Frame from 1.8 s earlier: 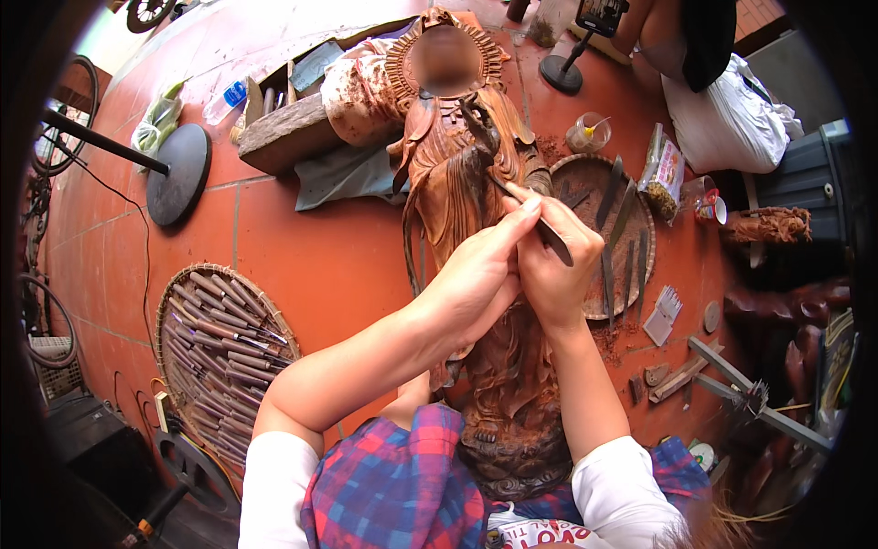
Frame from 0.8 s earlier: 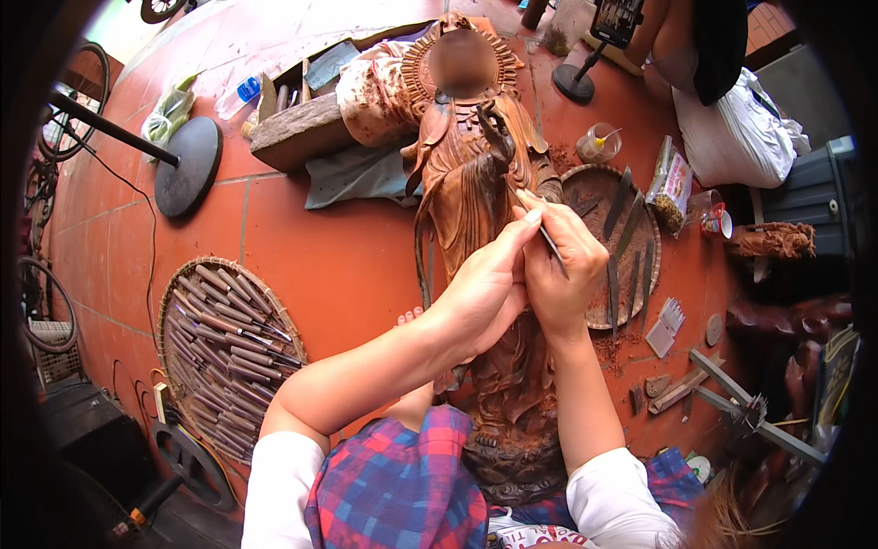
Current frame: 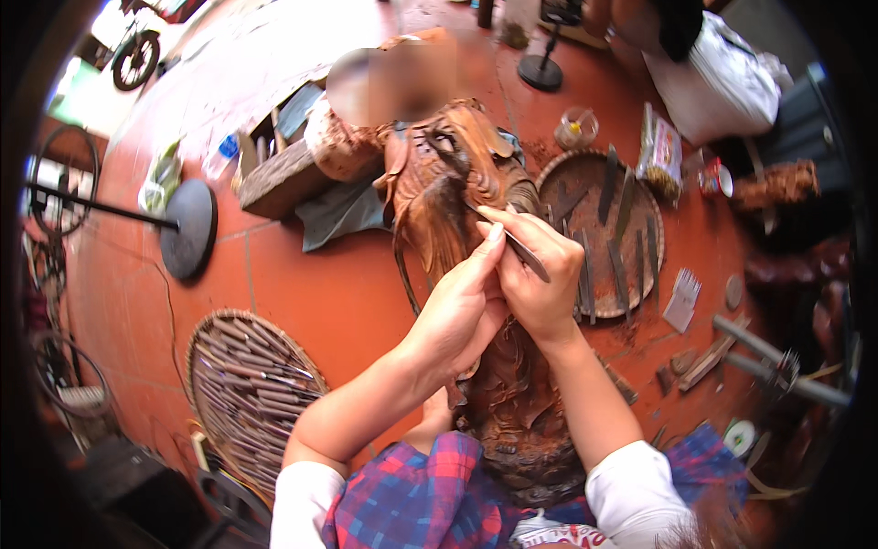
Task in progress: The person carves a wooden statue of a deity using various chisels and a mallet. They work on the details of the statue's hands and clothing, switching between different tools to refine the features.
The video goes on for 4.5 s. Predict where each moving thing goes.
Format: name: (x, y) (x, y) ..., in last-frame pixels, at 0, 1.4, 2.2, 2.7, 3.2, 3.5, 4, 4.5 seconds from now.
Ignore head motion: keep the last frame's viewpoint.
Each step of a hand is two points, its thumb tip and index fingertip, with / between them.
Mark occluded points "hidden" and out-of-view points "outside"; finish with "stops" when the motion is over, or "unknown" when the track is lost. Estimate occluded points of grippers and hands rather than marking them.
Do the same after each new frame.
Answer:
flat steel scraper with rounded ends: (513, 244) (547, 208) (591, 351) (583, 337) (560, 323) (558, 319) (642, 288) (605, 295)
left hand: (484, 226)/(521, 219) (545, 321)/(550, 238) (457, 354)/(469, 327) (481, 359)/(492, 337) (471, 341)/(483, 313) (470, 340)/(480, 319) (459, 346)/(477, 318) (439, 341)/(455, 319)
right hand: (499, 228)/(490, 203) (516, 196)/(508, 189) (554, 345)/(569, 326) (555, 343)/(573, 323) (523, 326)/(547, 312) (528, 316)/(534, 299) (625, 284)/(631, 278) (599, 303)/(604, 303)

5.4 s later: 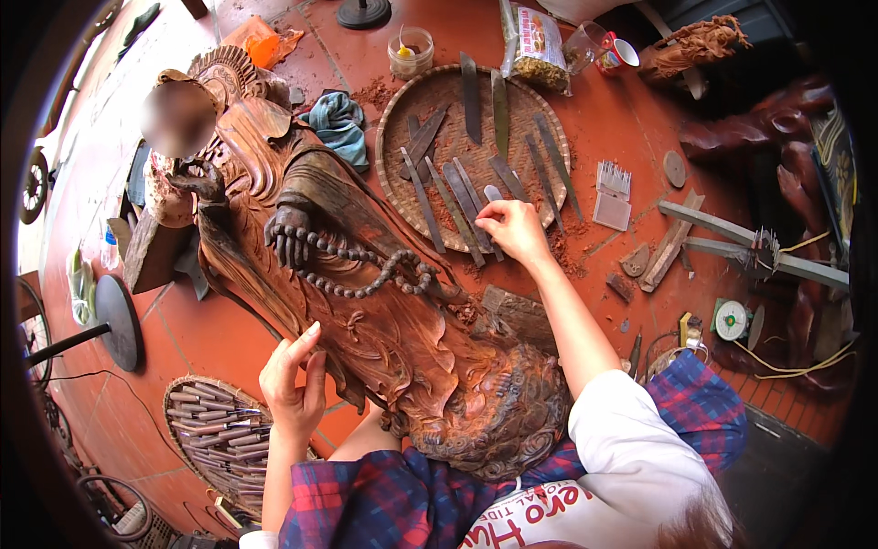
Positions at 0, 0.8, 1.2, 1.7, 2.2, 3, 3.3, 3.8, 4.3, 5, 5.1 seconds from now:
dark steel scraper with angled tip: (510, 183) (519, 196) (518, 202) (524, 185) (428, 328) (368, 317) (359, 317) (364, 301) (363, 308) (370, 290) (368, 309)
left hand: (318, 353)/(315, 330) (314, 351)/(313, 331) (318, 352)/(317, 332) (336, 350)/(333, 321) (356, 375)/(341, 334) (368, 403)/(333, 316) (379, 392)/(330, 302) (384, 380)/(338, 288) (384, 382)/(343, 295) (387, 374)/(350, 291) (386, 385)/(350, 304)
right hand: (479, 223)/(481, 220) (524, 204)/(537, 208) (542, 195)/(559, 193) (528, 194)/(528, 156) (411, 365)/(398, 347) (367, 310)/(345, 292) (347, 307)/(326, 299) (349, 293)/(334, 285) (350, 297)/(333, 291) (355, 286)/(339, 282) (356, 295)/(338, 292)

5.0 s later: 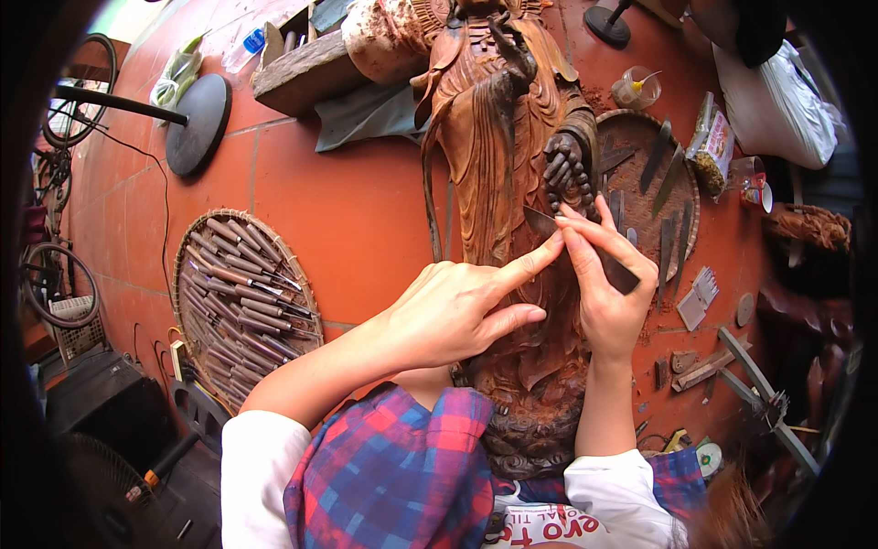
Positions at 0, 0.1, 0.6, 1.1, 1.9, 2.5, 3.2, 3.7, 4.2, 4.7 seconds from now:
dark steel scraper with angled tip: (580, 250) (569, 263) (582, 253) (578, 252) (570, 257) (579, 252) (569, 269) (554, 267) stops
left hand: (533, 328)/(550, 239) (528, 337)/(547, 249) (533, 327)/(555, 238) (525, 324)/(550, 242) (518, 321)/(542, 247) (521, 319)/(544, 240) (510, 328)/(528, 241) (509, 325)/(529, 242) stops
right hand: (566, 238)/(559, 226) (561, 246)/(552, 233) (564, 242)/(562, 228) (560, 242)/(556, 230) (560, 243)/(554, 232) (563, 240)/(560, 228) (559, 249)/(553, 238) (545, 254)/(540, 239) (543, 251)/(538, 236) (548, 245)/(544, 230)

